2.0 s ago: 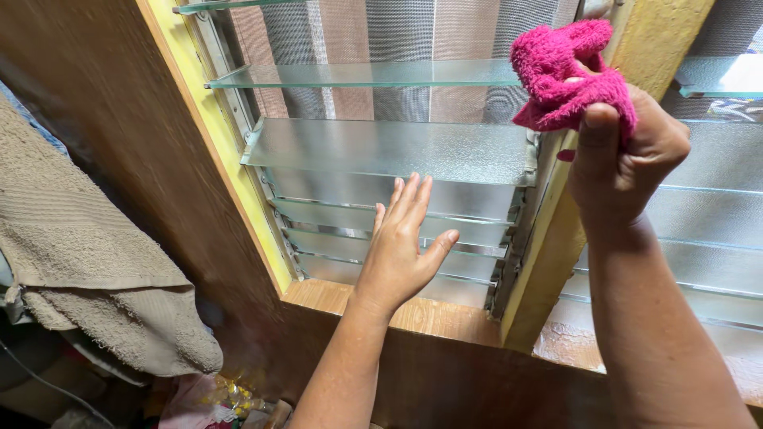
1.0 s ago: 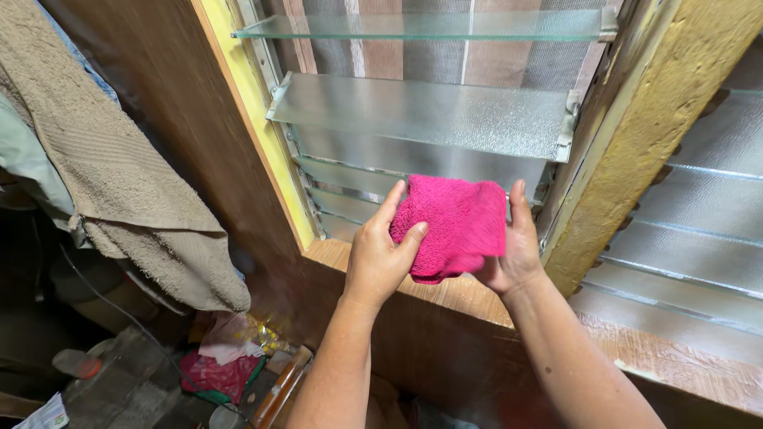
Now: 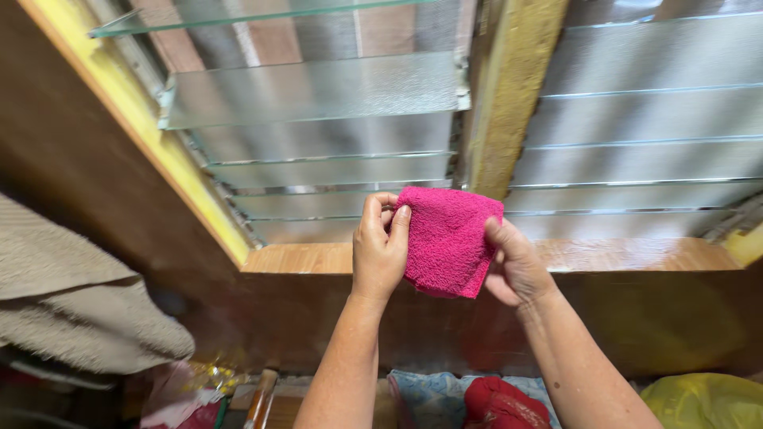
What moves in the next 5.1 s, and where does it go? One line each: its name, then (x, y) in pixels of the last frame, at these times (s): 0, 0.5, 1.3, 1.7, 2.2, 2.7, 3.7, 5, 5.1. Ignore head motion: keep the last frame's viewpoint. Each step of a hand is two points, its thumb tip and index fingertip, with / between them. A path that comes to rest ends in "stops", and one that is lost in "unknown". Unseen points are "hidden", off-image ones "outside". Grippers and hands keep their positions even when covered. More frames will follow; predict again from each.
pink cleaning cloth: (448, 241) (566, 247) (721, 239) outside outside outside outside outside outside
linked set of frosted glass louver slats: (644, 122) (644, 122) (644, 122) (644, 122) (644, 122) (624, 107) (737, 107) stops
left hand: (407, 208)/(399, 202) (554, 223)/(514, 182) (729, 210)/(693, 204) outside/(727, 191) outside/(736, 183) outside/(745, 193) outside outside outside
right hand: (485, 223)/(463, 207) (584, 236)/(571, 217) (755, 218)/(734, 200) outside outside outside outside outside outside

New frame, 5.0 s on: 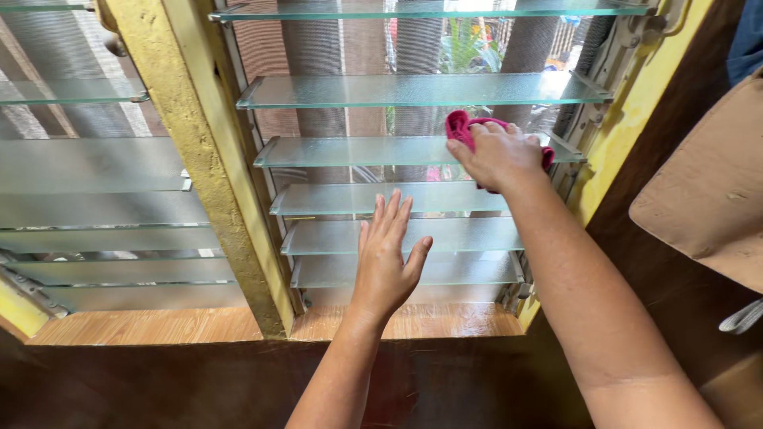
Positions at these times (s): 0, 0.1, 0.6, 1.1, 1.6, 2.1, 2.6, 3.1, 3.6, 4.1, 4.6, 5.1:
pink cleaning cloth: (479, 136) (492, 132) (510, 124) (513, 132) (513, 129) (487, 149) (514, 129) (508, 137) (465, 142) (461, 146) (431, 144) (338, 152)
left hand: (430, 238)/(409, 194) (439, 228)/(418, 178) (451, 218)/(423, 161) (452, 236)/(425, 187) (453, 236)/(424, 184) (448, 218)/(418, 165) (443, 234)/(413, 183) (445, 232)/(415, 179) (410, 234)/(376, 185) (408, 235)/(373, 187) (377, 244)/(340, 202) (342, 248)/(302, 208)
right hand: (450, 145)/(474, 131) (470, 146)/(492, 136) (496, 128)/(518, 114) (492, 137)/(518, 150) (504, 139)/(528, 122) (488, 152)/(499, 145) (516, 123)/(527, 124) (502, 143)/(524, 122) (422, 141)/(449, 120) (445, 143)/(458, 125) (396, 138)/(409, 125) (299, 160)/(304, 139)

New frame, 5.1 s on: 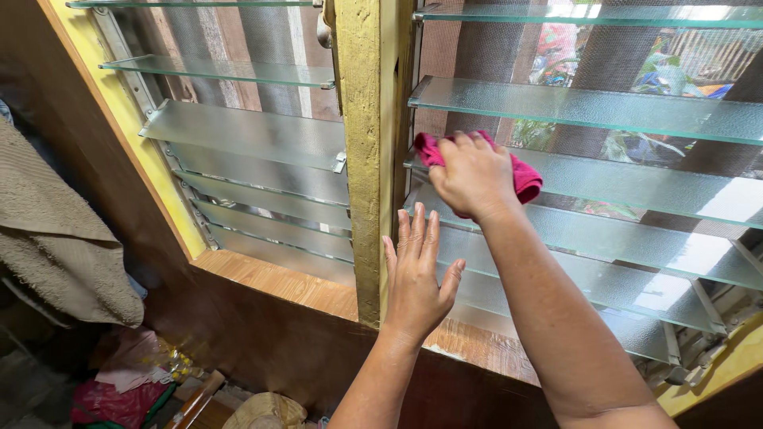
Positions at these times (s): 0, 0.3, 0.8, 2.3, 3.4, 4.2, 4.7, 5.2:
pink cleaning cloth: (479, 164) (476, 164) (447, 175) (450, 163) (510, 189) (564, 207) (516, 178) (705, 217)
left hand: (460, 263)/(433, 212) (451, 260)/(422, 211) (443, 260)/(412, 211) (422, 257)/(389, 207) (462, 260)/(433, 206) (503, 266)/(483, 207) (506, 271)/(486, 210) (562, 286)/(544, 224)
right hand: (439, 164)/(448, 144) (443, 144)/(453, 135) (429, 167)/(419, 154) (409, 144)/(433, 137) (481, 183)/(497, 159) (562, 199)/(574, 182) (509, 166)/(512, 154) (686, 193)/(710, 181)

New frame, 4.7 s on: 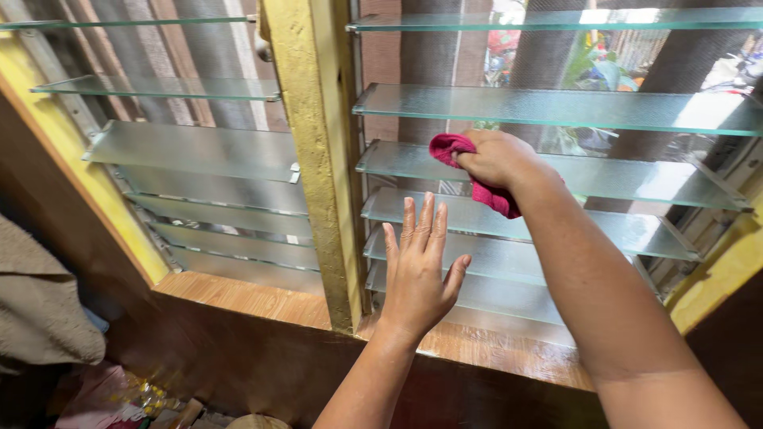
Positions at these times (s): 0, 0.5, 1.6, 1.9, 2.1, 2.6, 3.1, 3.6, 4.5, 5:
pink cleaning cloth: (472, 169) (645, 188) (664, 204) (675, 238) (652, 261) (569, 318) (510, 341) (517, 328) (465, 156) (394, 157)
left hand: (467, 260)/(441, 204) (519, 268)/(496, 211) (528, 284)/(501, 225) (535, 284)/(509, 225) (540, 286)/(511, 228) (514, 299)/(502, 283) (484, 306)/(476, 287) (469, 291)/(460, 271) (405, 265)/(401, 246) (393, 263)/(389, 246)
right hand: (464, 158)/(466, 146) (625, 168)/(646, 155) (652, 189)/(705, 184) (671, 205)/(709, 203) (662, 222)/(649, 214) (583, 272)/(557, 265) (555, 303)/(521, 294) (549, 296)/(526, 285) (436, 174)/(454, 159) (394, 181)/(384, 157)

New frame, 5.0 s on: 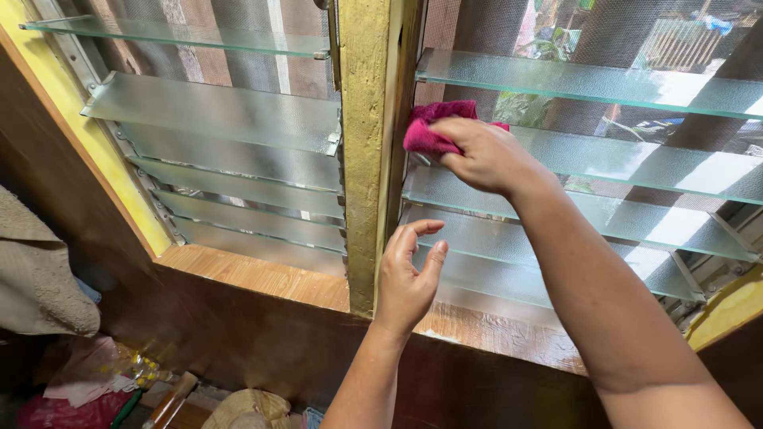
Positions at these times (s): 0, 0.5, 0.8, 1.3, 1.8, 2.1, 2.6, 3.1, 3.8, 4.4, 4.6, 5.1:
pink cleaning cloth: (441, 129) (527, 125) (679, 135) (757, 168) (748, 256) (701, 241) (725, 187) (722, 187) (636, 177) (648, 177) (566, 166) (527, 159)
left hand: (443, 243)/(438, 225) (483, 249)/(478, 230) (528, 261)/(524, 241) (551, 268)/(547, 246) (561, 276)/(556, 250) (568, 277)/(563, 250) (556, 272)/(550, 247) (576, 272)/(570, 245) (583, 275)/(578, 247) (518, 266)/(511, 239) (483, 263)/(476, 238) (445, 248)/(438, 223)
right hand: (440, 155)/(429, 128) (513, 144)/(530, 140) (659, 149)/(676, 141) (732, 180)/outside outside outside/(752, 207) outside outside (758, 162)/(697, 132) outside/(728, 144) (671, 161)/(624, 131) (635, 146)/(588, 118)

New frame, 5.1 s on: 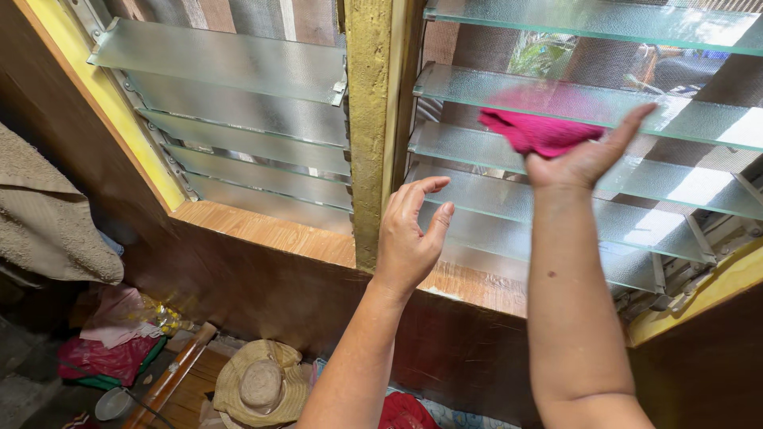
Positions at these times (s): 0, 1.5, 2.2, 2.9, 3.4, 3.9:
pink cleaning cloth: (541, 122) (471, 115) (743, 162) (659, 145) (478, 121) (505, 125)
left hand: (450, 206)/(444, 181) (437, 207)/(432, 183) (541, 228)/(541, 200) (519, 233)/(516, 205) (449, 225)/(443, 198) (432, 224)/(425, 196)
right hand: (657, 106)/(610, 79) (560, 95)/(522, 67) outside outside/(727, 104) (552, 105)/(522, 83) (585, 115)/(544, 84)

